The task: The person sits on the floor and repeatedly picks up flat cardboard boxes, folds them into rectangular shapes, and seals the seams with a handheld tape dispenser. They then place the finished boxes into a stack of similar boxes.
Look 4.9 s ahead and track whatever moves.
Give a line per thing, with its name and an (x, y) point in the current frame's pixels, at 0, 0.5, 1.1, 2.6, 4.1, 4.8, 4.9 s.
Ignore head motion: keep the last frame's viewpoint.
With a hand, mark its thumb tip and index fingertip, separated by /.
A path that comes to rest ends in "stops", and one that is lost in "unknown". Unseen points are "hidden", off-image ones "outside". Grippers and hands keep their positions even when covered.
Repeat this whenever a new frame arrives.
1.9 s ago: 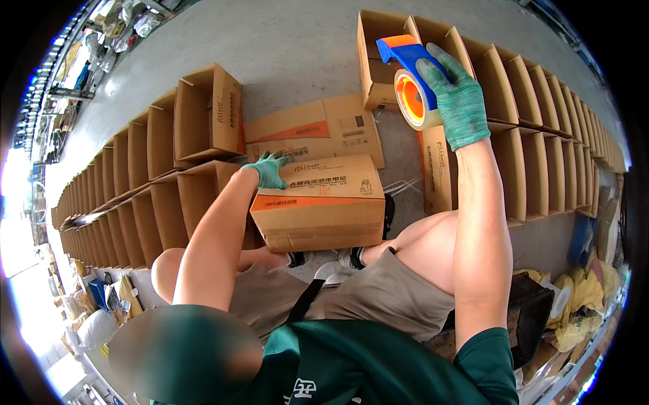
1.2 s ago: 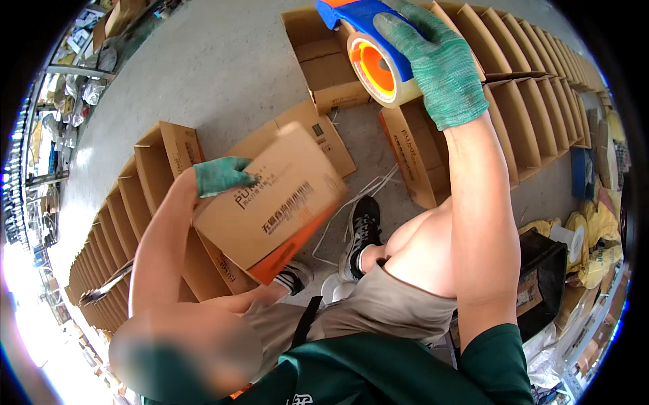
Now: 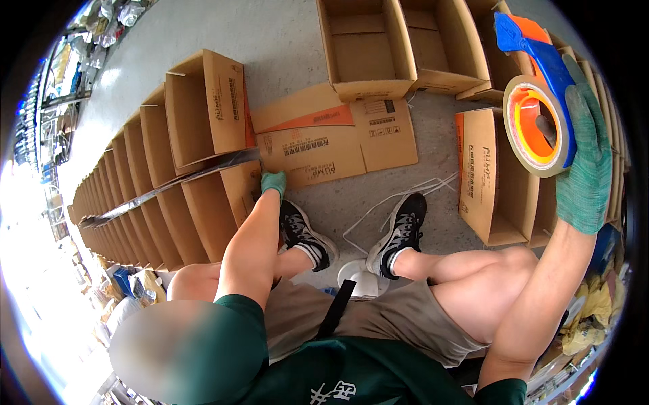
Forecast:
blue and orange tape dispenser: (537, 96) (502, 72) (535, 87) (453, 253) hidden hidden hidden
brown printed cardboard box: (333, 137) (341, 147) (325, 149) (294, 159) (365, 160) (343, 163) (340, 159)
left hand: (281, 171)/(263, 171) (286, 179)/(286, 183) (253, 193)/(250, 168) (225, 135)/(232, 133) (278, 166)/(260, 164) (306, 226)/(305, 192) (301, 224)/(300, 190)
right hand: (573, 103)/(570, 75) (536, 63)/(536, 40) (575, 89)/(567, 53) (443, 271)/(448, 259) (445, 188)/(450, 174) (394, 170)/(382, 126) (392, 168)/(383, 123)

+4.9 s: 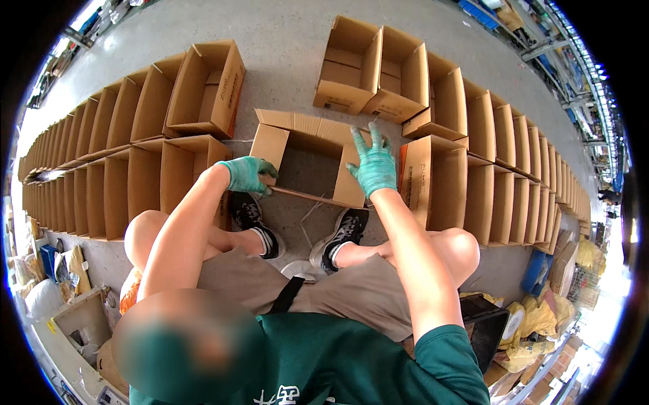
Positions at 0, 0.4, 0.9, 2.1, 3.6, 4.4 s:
brown printed cardboard box: (309, 160) (307, 169) (308, 166) (298, 162) (300, 168) (292, 168)
left hand: (271, 195)/(274, 171) (272, 164)/(243, 132) (260, 148)/(249, 131) (245, 158)/(243, 143) (263, 162)/(259, 143) (291, 151)/(315, 162)
right hand: (354, 165)/(356, 129) (348, 178)/(350, 163) (347, 167)/(350, 147) (515, 189)/(514, 177) (341, 148)/(340, 139) (346, 160)/(353, 161)

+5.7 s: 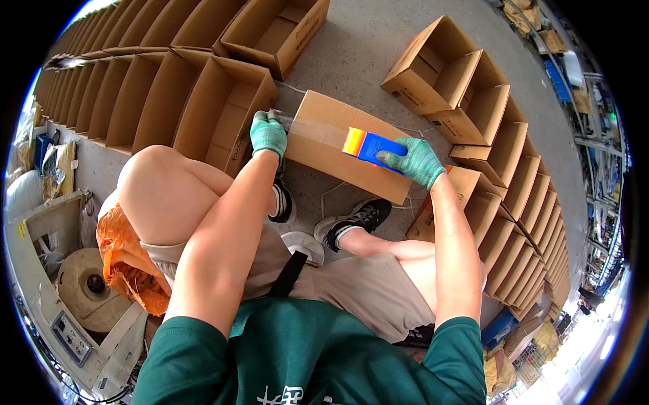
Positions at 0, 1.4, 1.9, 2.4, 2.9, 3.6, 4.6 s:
blue and orange tape dispenser: (375, 151) (426, 187) (429, 186) (533, 176) (518, 160) (438, 165) (547, 203)
brown printed cardboard box: (343, 145) (363, 151) (356, 150) (365, 147) (357, 142) (367, 138) (400, 156)
left hand: (271, 112)/(271, 120) (304, 119)/(312, 99) (403, 184)/(411, 177) (384, 154)/(395, 138) (299, 104)/(294, 87) (289, 70)/(293, 79) (343, 122)/(344, 111)
right hand: (377, 159)/(392, 157) (424, 192)/(430, 179) (429, 184)/(433, 179) (547, 193)/(542, 180) (546, 188)/(542, 157) (425, 179)/(419, 166) (542, 201)/(543, 186)

